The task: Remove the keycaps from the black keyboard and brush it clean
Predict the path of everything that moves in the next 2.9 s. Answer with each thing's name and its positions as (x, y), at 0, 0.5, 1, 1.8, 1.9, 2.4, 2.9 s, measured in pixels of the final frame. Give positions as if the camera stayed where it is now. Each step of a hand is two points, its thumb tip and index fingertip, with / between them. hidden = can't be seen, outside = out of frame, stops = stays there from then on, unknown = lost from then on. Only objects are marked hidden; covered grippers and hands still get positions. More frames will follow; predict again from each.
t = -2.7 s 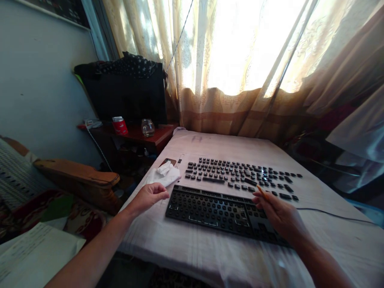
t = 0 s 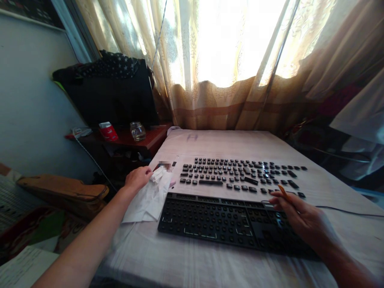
small orange-handled brush: (283, 193) (286, 194) (295, 192) (304, 199) stops
left hand: (153, 176)/(150, 172) (157, 179)/(155, 174) (155, 179)/(153, 176) (155, 177)/(156, 171) (155, 180)/(156, 174) (151, 178)/(149, 171) (158, 193)/(157, 190)
right hand: (277, 200)/(270, 195) (281, 202)/(274, 196) (285, 196)/(279, 192) (298, 190)/(290, 197) (297, 189)/(291, 197) (291, 190)/(288, 197) (289, 190)/(287, 195)

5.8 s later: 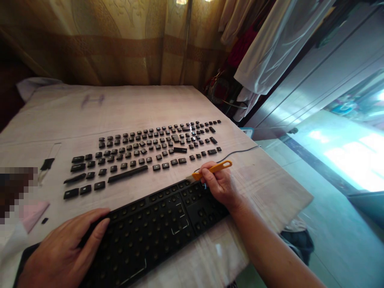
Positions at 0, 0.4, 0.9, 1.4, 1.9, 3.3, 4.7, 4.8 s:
small orange-handled brush: (209, 170) (213, 170) (209, 171) (210, 171) (207, 173) (209, 172) (187, 166) (189, 165)
left hand: (104, 229)/(105, 213) (105, 228)/(106, 212) (105, 229)/(105, 213) (106, 228)/(106, 213) (106, 229)/(107, 214) (105, 226)/(107, 212) (182, 258)/(186, 225) (178, 253)/(186, 226)
right hand: (203, 169)/(200, 175) (205, 167)/(201, 174) (202, 168)/(199, 174) (202, 169)/(200, 176) (199, 173)/(196, 176) (203, 172)/(198, 175) (182, 168)/(181, 168) (180, 169)/(179, 169)

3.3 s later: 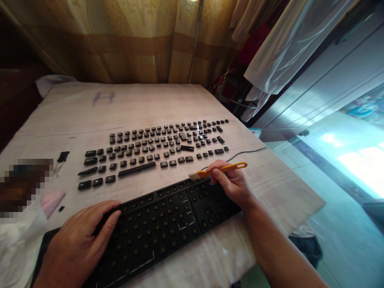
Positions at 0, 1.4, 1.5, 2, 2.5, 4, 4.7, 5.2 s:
small orange-handled brush: (218, 170) (196, 164) (197, 163) (192, 169) (193, 167) (196, 167) (192, 170) (192, 170)
left hand: (117, 217)/(118, 204) (187, 253)/(192, 221) (184, 248)/(192, 222) (177, 243)/(192, 222) stops
right hand: (212, 170)/(206, 173) (191, 165)/(189, 165) (189, 166)/(187, 166) (187, 170)/(186, 173) (187, 169)/(185, 172) (189, 171)/(183, 173) (185, 173)/(182, 177) (186, 172)/(183, 175)

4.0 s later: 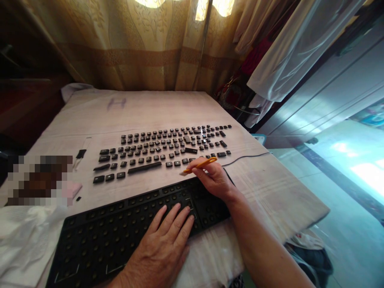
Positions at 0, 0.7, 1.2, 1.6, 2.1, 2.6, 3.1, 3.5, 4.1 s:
small orange-handled brush: (199, 166) (195, 169) (195, 169) (196, 168) (196, 168) (209, 160) (205, 166) stops
right hand: (192, 169)/(187, 172) (189, 171)/(186, 175) (189, 170)/(186, 174) (191, 168)/(188, 172) (189, 170)/(186, 173) (201, 161)/(200, 162) (198, 167)/(197, 169) stops

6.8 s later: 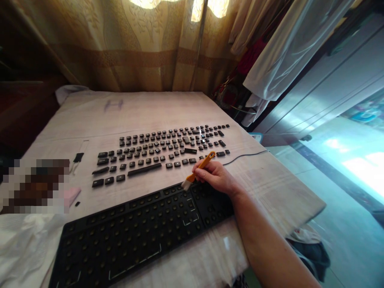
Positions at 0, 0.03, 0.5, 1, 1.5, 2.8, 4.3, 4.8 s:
small orange-handled brush: (199, 170) (198, 170) (196, 173) (198, 171) (200, 167) (197, 169) (188, 179) (189, 179)
right hand: (192, 171)/(192, 174) (191, 172)/(192, 174) (190, 176)/(188, 176) (193, 173)/(190, 174) (196, 167)/(192, 169) (193, 170)/(189, 171) (186, 180)/(181, 180) (184, 182)/(182, 183)

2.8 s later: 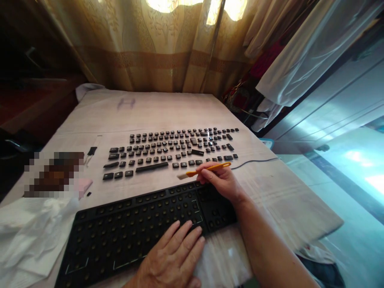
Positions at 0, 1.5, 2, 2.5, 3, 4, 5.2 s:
small orange-handled brush: (205, 170) (196, 180) (196, 180) (193, 183) (196, 179) (221, 159) (203, 175)
left hand: (198, 274)/(203, 241) (199, 272)/(205, 241) (198, 270)/(205, 240) (198, 270)/(206, 241) (201, 274)/(206, 240) (192, 255)/(204, 240) (194, 260)/(204, 241)
right hand: (201, 171)/(197, 172) (193, 181)/(188, 181) (191, 182)/(188, 183) (188, 185)/(184, 186) (192, 181)/(188, 184) (213, 158)/(213, 157) (200, 179)/(195, 177)

